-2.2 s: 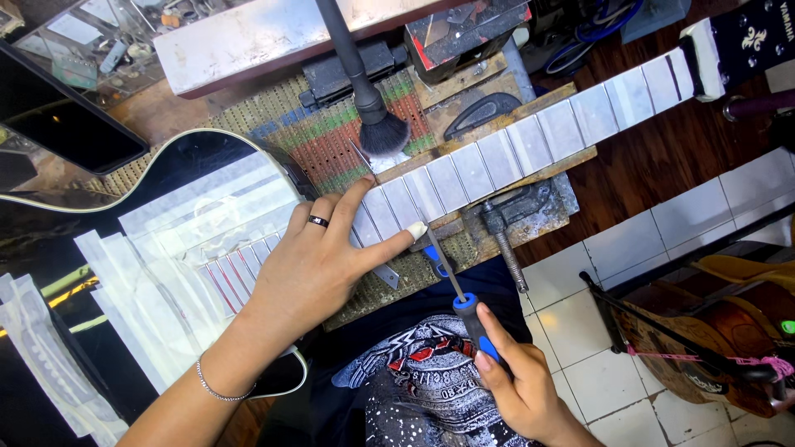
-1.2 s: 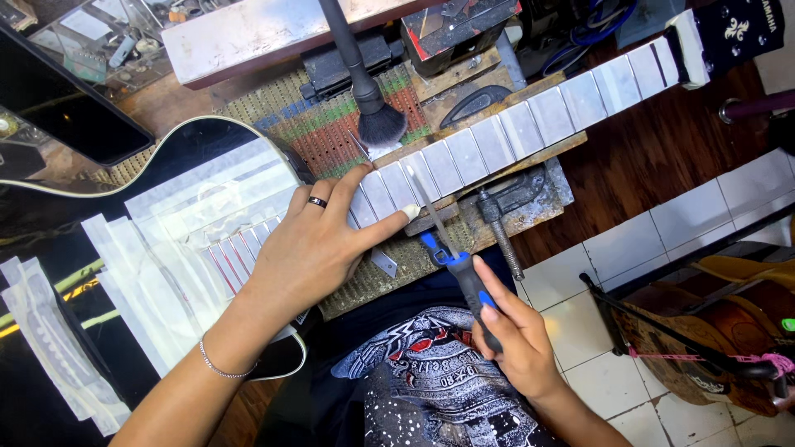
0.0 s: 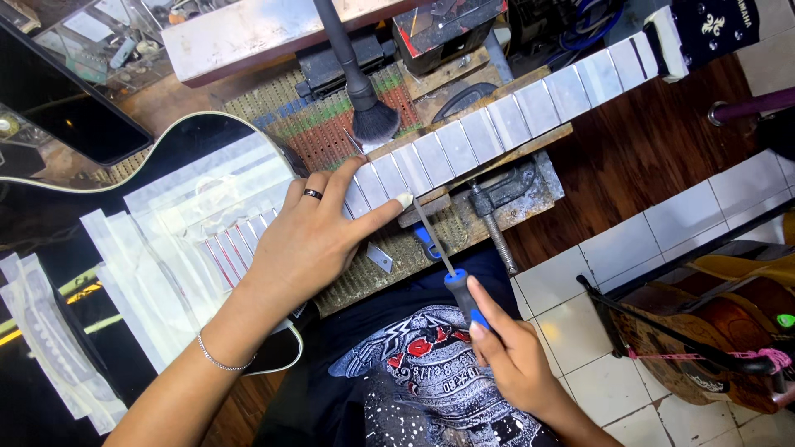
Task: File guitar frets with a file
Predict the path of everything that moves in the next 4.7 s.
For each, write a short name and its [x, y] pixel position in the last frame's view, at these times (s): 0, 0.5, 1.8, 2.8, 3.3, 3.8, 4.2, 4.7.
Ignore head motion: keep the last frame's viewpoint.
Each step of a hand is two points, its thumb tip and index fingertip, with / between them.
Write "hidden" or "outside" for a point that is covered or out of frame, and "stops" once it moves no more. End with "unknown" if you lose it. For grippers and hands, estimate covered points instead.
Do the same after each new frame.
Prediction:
fret file with blue and black handle: [456, 281] [454, 274] [453, 259] [464, 258] [446, 248] [452, 259] [457, 266] [459, 266]
left hand: [351, 220]/[395, 198] [351, 219]/[393, 192] [359, 220]/[392, 188] [369, 219]/[377, 175] [359, 218]/[396, 192] [357, 219]/[395, 190] stops
right hand: [476, 327]/[471, 278] [470, 325]/[466, 275] [471, 307]/[468, 254] [498, 302]/[485, 254] [465, 304]/[460, 256] [468, 309]/[463, 262] [480, 315]/[474, 267] [481, 312]/[476, 266]

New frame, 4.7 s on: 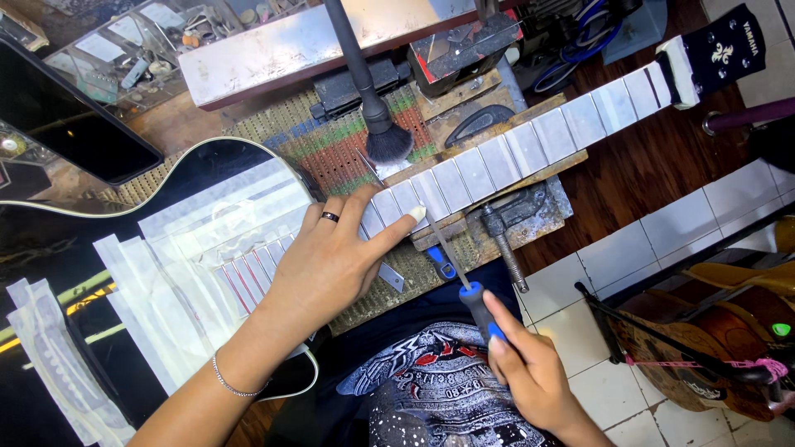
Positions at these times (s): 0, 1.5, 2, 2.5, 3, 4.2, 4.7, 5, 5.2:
fret file with blue and black handle: [471, 292] [468, 302] [470, 304] [468, 296] [459, 275] [469, 299] [462, 288] [461, 286] [469, 294]
right hand: [494, 339]/[488, 291] [480, 351]/[475, 316] [478, 348]/[476, 313] [479, 341]/[478, 303] [474, 333]/[471, 291] [479, 344]/[478, 303] [478, 340]/[474, 297] [478, 339]/[473, 293] [482, 346]/[479, 299]

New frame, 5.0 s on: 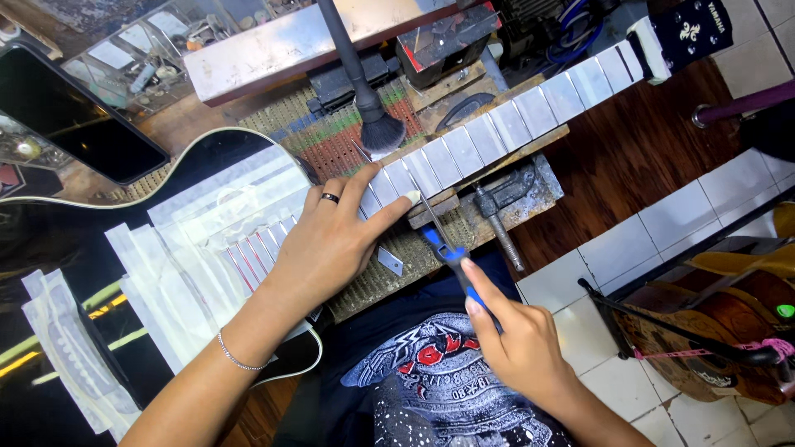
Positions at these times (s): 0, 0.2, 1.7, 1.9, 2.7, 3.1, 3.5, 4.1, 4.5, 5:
fret file with blue and black handle: [456, 257] [464, 265] [441, 232] [443, 236] [451, 247] [436, 219] [456, 248] [461, 245] [460, 231] [460, 234]
left hand: [369, 222]/[403, 193] [369, 222]/[403, 193] [375, 216]/[396, 181] stops
right hand: [475, 307]/[469, 263] [480, 314]/[475, 269] [459, 287]/[454, 242] [459, 287]/[457, 243] [468, 299]/[457, 258] [450, 273]/[445, 227] [483, 293]/[473, 246] [493, 285]/[477, 239] [495, 268]/[477, 223] [490, 274]/[474, 229]

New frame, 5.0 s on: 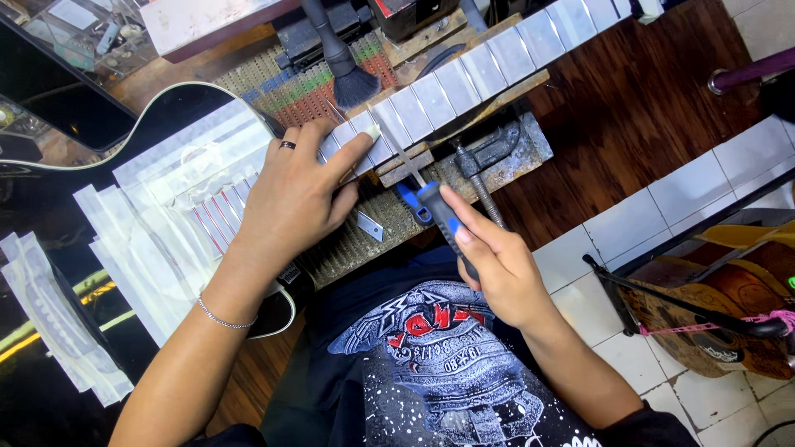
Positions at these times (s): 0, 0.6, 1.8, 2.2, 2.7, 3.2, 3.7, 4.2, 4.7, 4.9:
fret file with blue and black handle: [430, 194] [444, 207] [446, 207] [459, 230] [441, 209] [479, 215] [489, 231] [499, 194] [494, 199] [492, 193]
left hand: [349, 182]/[365, 138] [348, 184]/[366, 144] [350, 179]/[373, 154] [350, 178]/[358, 140] [349, 179]/[357, 135] [348, 176]/[356, 128] [350, 180]/[355, 121] [397, 203]/[408, 157] [409, 209]/[418, 169] [395, 213]/[391, 155]
right hand: [460, 234]/[445, 189] [480, 243]/[463, 201] [483, 245]/[468, 206] [494, 265]/[477, 226] [480, 244]/[456, 205] [485, 278]/[493, 210] [488, 280]/[503, 228] [503, 249]/[518, 193] [498, 253]/[512, 198] [497, 246]/[510, 193]

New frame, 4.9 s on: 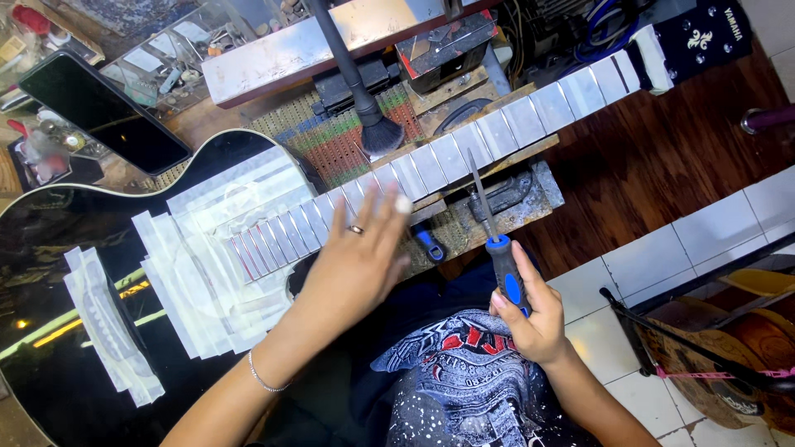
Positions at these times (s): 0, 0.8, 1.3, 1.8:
fret file with blue and black handle: [498, 245] [488, 250] [476, 239] [477, 230]
left hand: [406, 260]/[406, 210] [377, 231]/[342, 183] [364, 261]/[351, 241] [349, 330]/[342, 325]
right hand: [500, 295]/[515, 245] [499, 307]/[504, 247] [501, 299]/[490, 235] [507, 287]/[493, 226]

